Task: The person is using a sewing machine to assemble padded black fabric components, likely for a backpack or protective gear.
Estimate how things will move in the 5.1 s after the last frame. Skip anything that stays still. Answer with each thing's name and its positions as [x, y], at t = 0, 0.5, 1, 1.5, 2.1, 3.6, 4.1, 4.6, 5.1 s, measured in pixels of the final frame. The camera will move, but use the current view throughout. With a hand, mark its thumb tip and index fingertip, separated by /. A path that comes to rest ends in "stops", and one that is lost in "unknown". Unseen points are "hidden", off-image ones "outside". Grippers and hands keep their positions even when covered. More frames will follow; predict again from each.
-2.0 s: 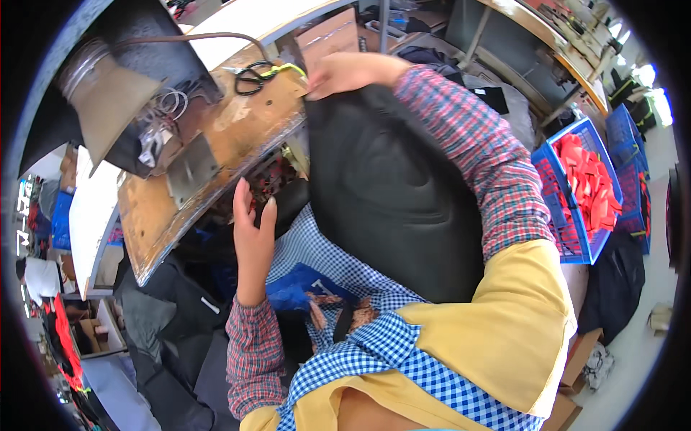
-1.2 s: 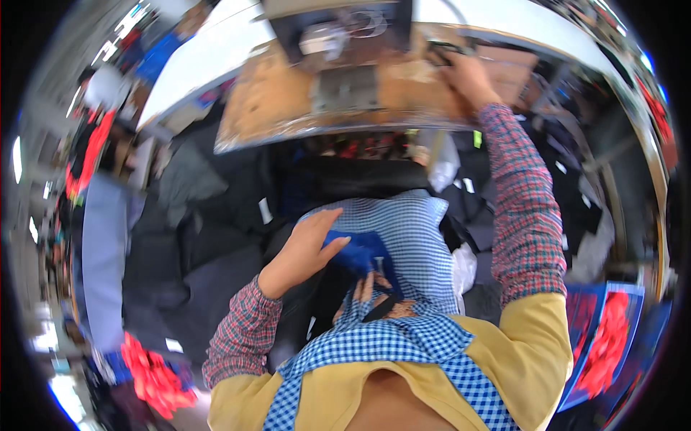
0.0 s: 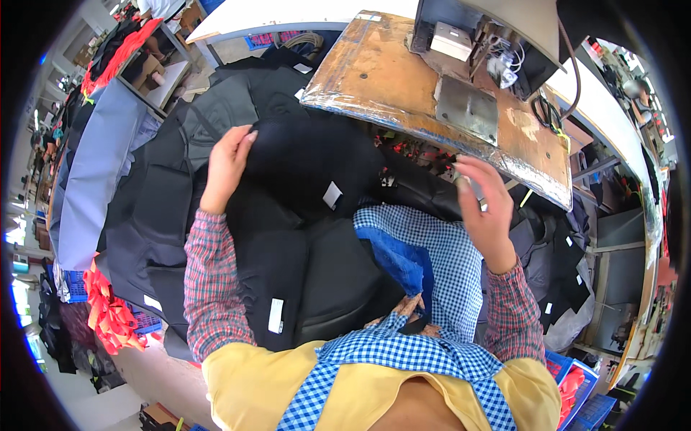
black padded mesh panel with white label: [308, 167] [390, 178] [418, 147] [423, 150] [490, 275] [537, 173] [537, 176] [527, 209] [580, 246]
left hand: [257, 136]/[257, 130] [402, 103]/[403, 89] [461, 73]/[453, 67] [469, 77]/[459, 69] [482, 229]/[476, 199] [504, 112]/[504, 106] [505, 115]/[505, 109] [494, 189]/[491, 172] [292, 159]/[290, 151]
right hand: [465, 185]/[462, 167] [432, 156]/[430, 145] [461, 118]/[449, 116] [470, 123]/[457, 119] [554, 231]/[573, 197] [522, 96]/[521, 98] [524, 98]/[524, 101] [554, 153]/[553, 149] [617, 280]/[620, 280]

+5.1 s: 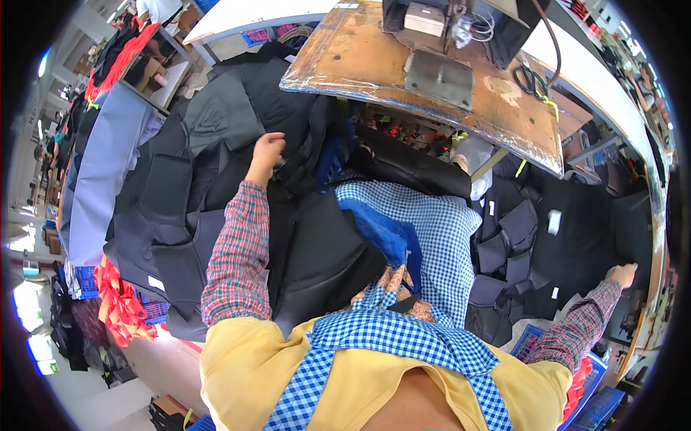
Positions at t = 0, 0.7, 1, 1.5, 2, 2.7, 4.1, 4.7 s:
black padded mesh panel with white label: [588, 226] [599, 273] stops
black padded leatherette panel with smooth flap: [221, 115] [216, 107] [206, 108] [288, 194] [425, 279] [508, 230] [540, 160] [508, 230]
left hand: [283, 140]/[282, 133] [231, 113]/[230, 112] [203, 123]/[200, 112] [381, 290]/[369, 211] [412, 376]/[457, 365] [464, 157]/[482, 149] [482, 73]/[492, 68] [462, 95]/[482, 97]
right hand: [628, 264]/[631, 264] [564, 236]/[566, 232] [502, 180]/[505, 166] [396, 195]/[379, 155] [389, 202]/[392, 196] [532, 146]/[529, 135] [555, 87]/[587, 75] [528, 184]/[527, 163]

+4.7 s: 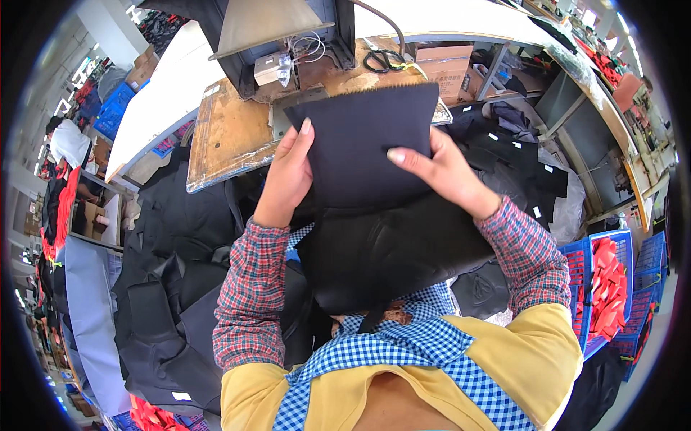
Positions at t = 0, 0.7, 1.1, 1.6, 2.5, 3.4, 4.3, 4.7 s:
black padded leatherette panel with smooth flap: [378, 205] [245, 239] [239, 206] [244, 175] [248, 173] [287, 193] [315, 213] [356, 179]
left hand: [306, 125]/[324, 115] [222, 128]/[231, 132] [260, 123]/[261, 129] [268, 95]/[268, 94] [271, 95]/[269, 95] [256, 165]/[254, 165] [318, 154]/[318, 110] [311, 153]/[297, 140]
right hand: [394, 155]/[388, 138] [275, 244]/[263, 202] [266, 171]/[259, 157] [261, 144]/[258, 131] [263, 141]/[261, 132] [353, 153]/[337, 139] [333, 146]/[332, 140] [316, 87]/[316, 88]

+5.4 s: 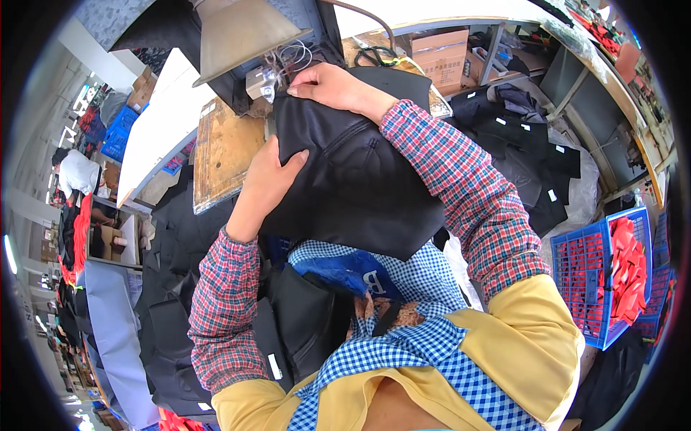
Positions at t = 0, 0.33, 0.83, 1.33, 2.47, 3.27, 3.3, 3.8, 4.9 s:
black padded leatherette panel with smooth flap: [351, 167] [362, 173] [510, 152] [521, 128] hidden hidden hidden hidden hidden
black padded mesh panel with white label: hidden hidden [194, 245] [212, 219] [156, 304] [261, 210] [262, 208] [261, 197] [370, 231]
left hand: [303, 152]/[288, 145] [315, 157]/[299, 148] [269, 244]/[260, 230] [214, 243]/[202, 251] [113, 294]/[117, 303] [245, 128]/[248, 129] [246, 126]/[249, 127] [250, 113]/[253, 114] [335, 169]/[329, 130]
right hand: [292, 92]/[293, 93] [304, 96]/[304, 95] [571, 106]/[563, 106] [568, 122]/[570, 120] [341, 187]/[327, 170] [277, 169]/[274, 163] [278, 165]/[274, 160] [281, 155]/[275, 152] [350, 179]/[340, 154]

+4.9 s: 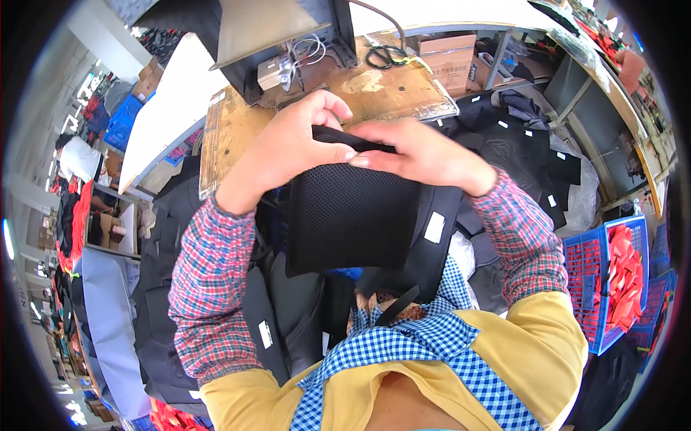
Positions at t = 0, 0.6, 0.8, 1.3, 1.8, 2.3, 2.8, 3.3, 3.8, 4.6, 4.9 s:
black padded mesh panel with white label: [378, 221] [410, 114] [398, 108] [385, 110] [386, 112] [422, 146] [539, 132] [489, 154] stops
black padded leatherette panel with mesh flap: hidden hidden hidden hidden hidden hidden [193, 234] [193, 234] [188, 227] [178, 235] [116, 251]
left hand: [349, 156]/[344, 119] [362, 135]/[341, 113] [348, 122]/[334, 108] [334, 127]/[326, 115] [338, 132]/[326, 119] [361, 211]/[352, 186] [272, 231]/[271, 222] [214, 238]/[210, 252] [207, 240]/[208, 244] [173, 234]/[175, 237] [97, 282]/[90, 272]
right hand: [363, 167]/[353, 143] [347, 61]/[352, 61] [332, 60]/[337, 61] [319, 70]/[321, 68] [320, 71]/[324, 71] [392, 92]/[402, 94] [588, 137]/[595, 137] [537, 166]/[535, 168] [542, 188]/[540, 190] [507, 162]/[505, 159] [409, 151]/[401, 143]

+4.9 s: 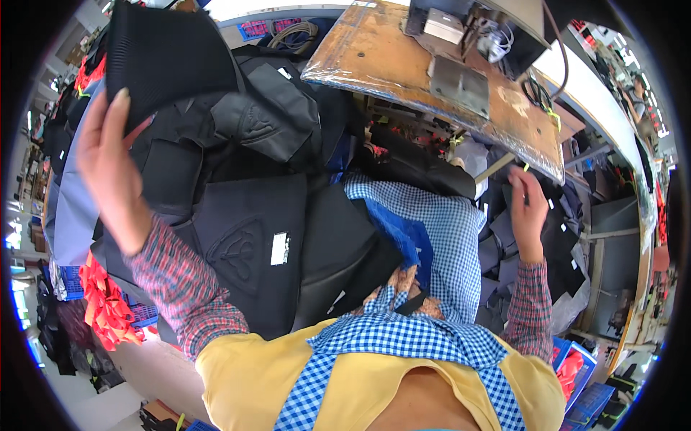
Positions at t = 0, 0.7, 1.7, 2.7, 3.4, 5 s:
black padded leatherette panel with mesh flap: [178, 70] [541, 248] [533, 142] [549, 149] [631, 280] [532, 158]
left hand: [116, 100]/[114, 85] [463, 127]/[474, 114] [456, 137]/[462, 129] [466, 139]/[471, 135] [582, 177]/[570, 135] [469, 96]/[467, 96]
right hand: [517, 181]/[516, 171] [592, 169]/[561, 154] [485, 65]/[485, 64] [512, 70]/[509, 65] unknown

